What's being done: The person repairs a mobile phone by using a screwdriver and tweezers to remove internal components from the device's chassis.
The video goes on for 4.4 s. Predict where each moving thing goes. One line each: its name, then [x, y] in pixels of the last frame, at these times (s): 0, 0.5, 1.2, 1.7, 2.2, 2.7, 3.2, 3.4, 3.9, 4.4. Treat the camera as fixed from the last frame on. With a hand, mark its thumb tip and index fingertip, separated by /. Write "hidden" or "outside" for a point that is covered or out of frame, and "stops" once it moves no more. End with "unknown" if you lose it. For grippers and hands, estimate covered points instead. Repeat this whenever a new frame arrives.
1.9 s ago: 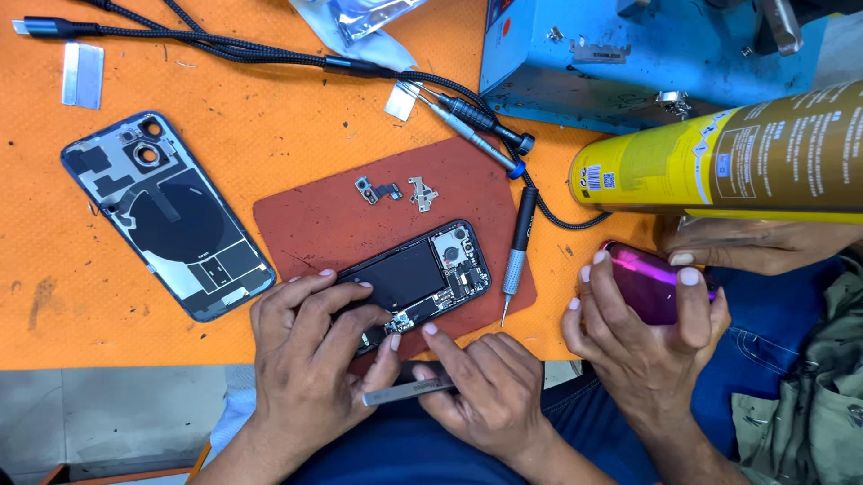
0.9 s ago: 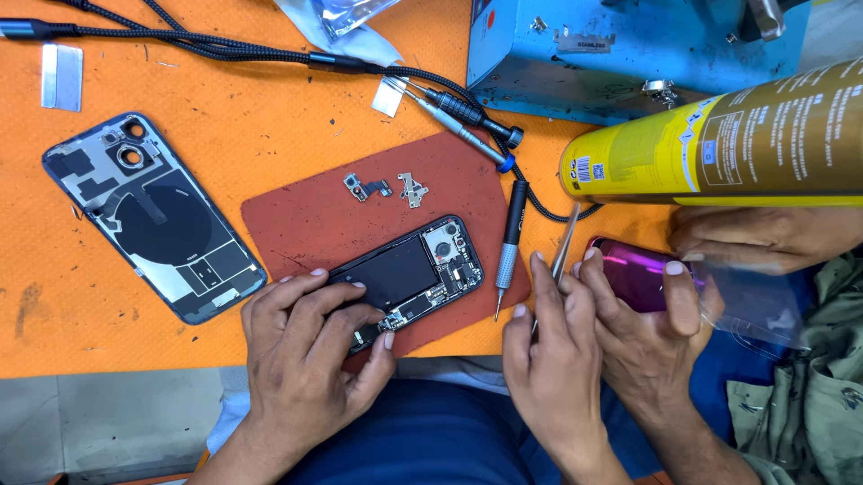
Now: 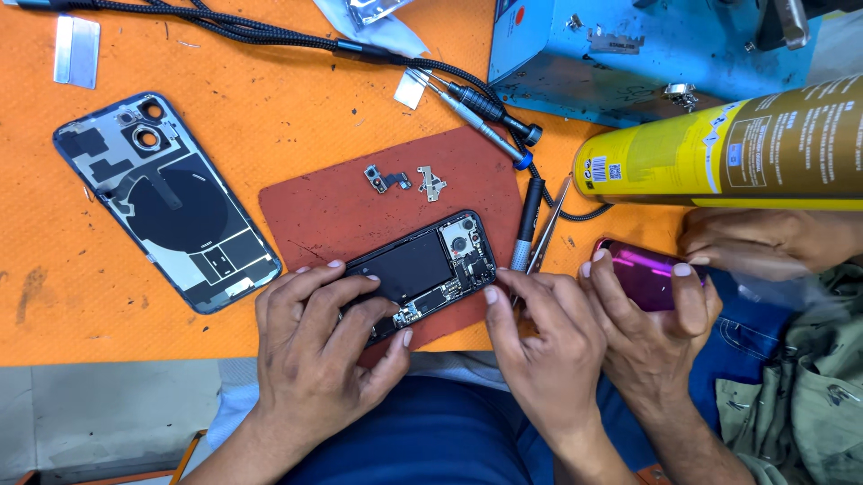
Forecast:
metal tweezers: [546, 234] [546, 234] [546, 234] [546, 234] [546, 234] [555, 244] [586, 366] [576, 375] [541, 375] [551, 368]
right hand: [497, 291]/[508, 270] [504, 283]/[511, 268] [500, 287]/[507, 271] [489, 282]/[500, 274] [531, 271]/[552, 245] [534, 287]/[570, 222] [582, 320]/[609, 296] [595, 281]/[610, 271] [589, 316]/[615, 261] [636, 352]/[591, 315]

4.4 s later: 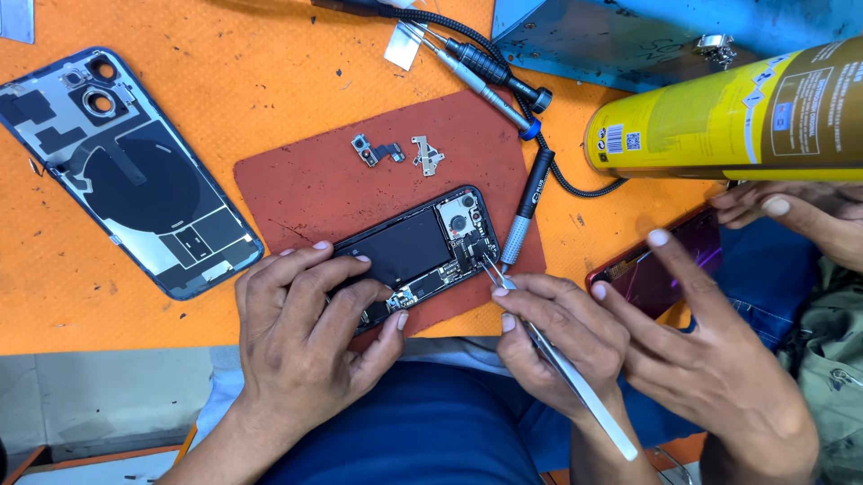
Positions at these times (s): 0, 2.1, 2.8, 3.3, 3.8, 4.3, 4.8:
metal tweezers: [554, 356] [549, 358] [559, 333] [555, 332] [620, 240] [583, 219] [584, 189]
right hand: [645, 338]/[597, 300] [622, 329]/[618, 279] [616, 317]/[626, 281] [617, 310]/[623, 281] [563, 279]/[589, 253] [563, 263]/[587, 228] [567, 253]/[582, 219]

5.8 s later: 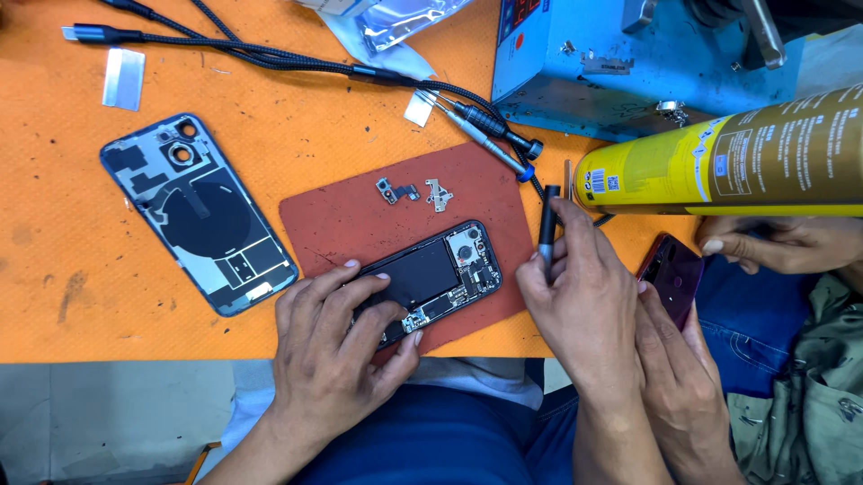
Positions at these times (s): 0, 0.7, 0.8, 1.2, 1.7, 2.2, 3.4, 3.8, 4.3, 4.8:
dark gray ribbed screwdriver: [491, 125] [500, 127] [519, 134] [575, 234] [583, 250] [573, 293] [556, 286] [549, 285] [554, 289] [557, 288]
right hand: [533, 258]/[556, 202] [526, 156]/[541, 145] [540, 164]/[556, 150] [584, 229]/[599, 206] [563, 255]/[602, 227] [553, 292]/[609, 267] [533, 304]/[567, 300] [526, 301]/[538, 283] [541, 311]/[531, 287] [540, 302]/[550, 278]

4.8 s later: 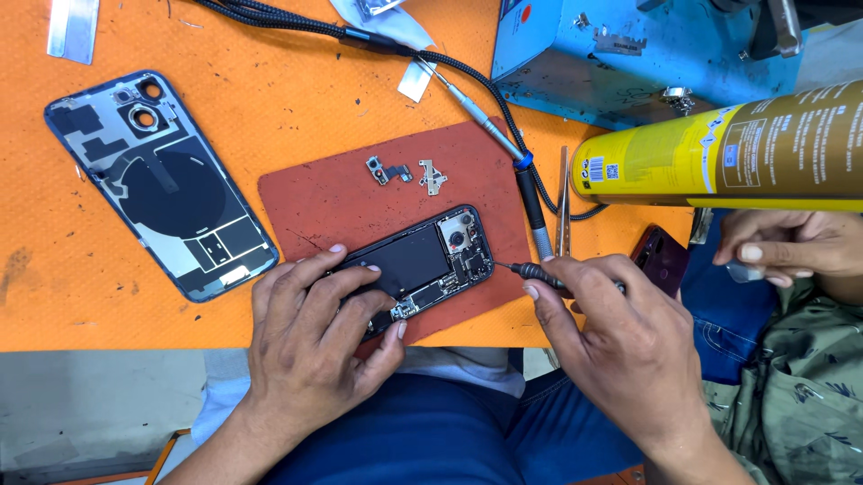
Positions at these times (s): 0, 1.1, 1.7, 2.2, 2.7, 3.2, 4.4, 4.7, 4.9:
dark gray ribbed screwdriver: [556, 278] [552, 281] [554, 285] [560, 315] [538, 377] [657, 234] hidden hidden [747, 216]
left hand: [396, 322]/[381, 304] [394, 327]/[382, 306] [397, 331]/[382, 307] [400, 349]/[383, 312] [387, 319]/[374, 308] [458, 286]/[443, 227] unknown
right hand: [538, 292]/[549, 267] [516, 289]/[546, 248] [515, 293]/[555, 257] [547, 316]/[610, 294] [580, 316]/[612, 290] [709, 308]/[729, 278] [825, 272]/[826, 208] [786, 273]/[810, 217] [724, 221]/[815, 213]

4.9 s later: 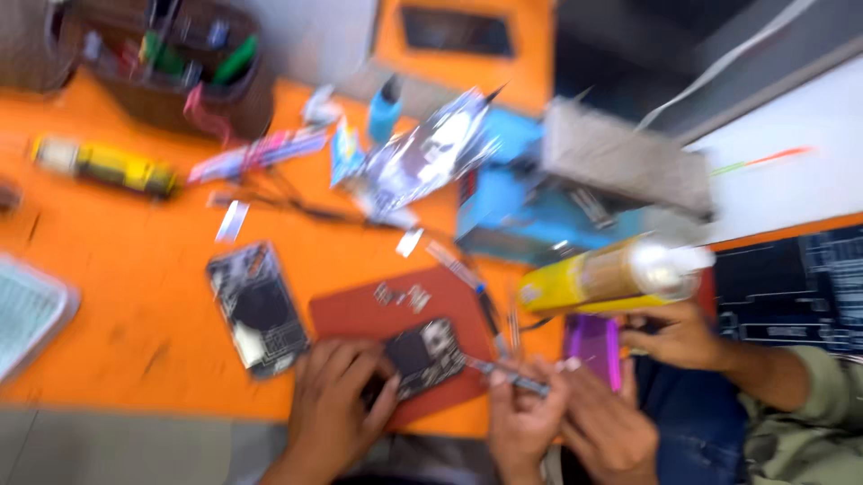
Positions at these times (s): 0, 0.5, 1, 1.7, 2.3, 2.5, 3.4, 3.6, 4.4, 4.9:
dark gray ribbed screwdriver: [510, 376] [495, 422] outside outside outside outside outside [449, 478] [438, 463] [436, 463]
left hand: [388, 391]/[379, 380] [356, 458]/[346, 432] outside outside outside outside outside outside stops
right hand: [502, 383]/[535, 361] [492, 424]/[539, 382] outside/[345, 484] outside outside/[366, 482] outside outside/[467, 455] [483, 478]/[468, 442] [475, 462]/[465, 428] [423, 466]/[459, 441]

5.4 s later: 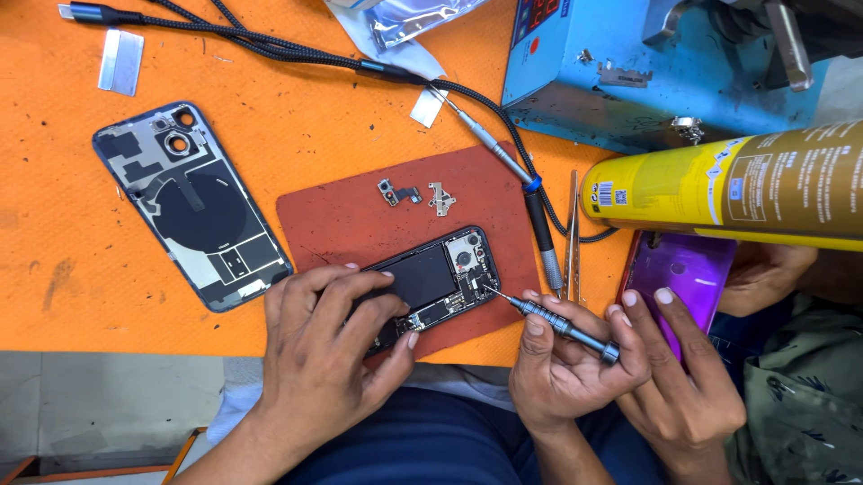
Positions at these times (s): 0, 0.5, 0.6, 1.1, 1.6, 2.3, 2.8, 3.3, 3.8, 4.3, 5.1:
dark gray ribbed screwdriver: [560, 325] [561, 322] [560, 321] [567, 324] [568, 326] [573, 319] [565, 314] [547, 309] [552, 306] [558, 305] [566, 339]
left hand: [408, 340]/[397, 313] [403, 318]/[402, 303] [413, 324]/[413, 305] [437, 330]/[431, 305] [436, 327]/[427, 308] [434, 324]/[423, 305] [432, 327]/[421, 308] [428, 332]/[416, 312] [428, 333]/[414, 314] [426, 334]/[415, 313] [412, 327]/[413, 312]
right hand: [536, 316]/[611, 316] [537, 313]/[612, 313] [536, 311]/[611, 311] [545, 315]/[618, 314] [549, 317]/[623, 314] [549, 307]/[630, 304] [536, 306]/[599, 296] [526, 319]/[549, 314] [539, 322]/[532, 296] [541, 319]/[545, 300] [564, 348]/[585, 335]

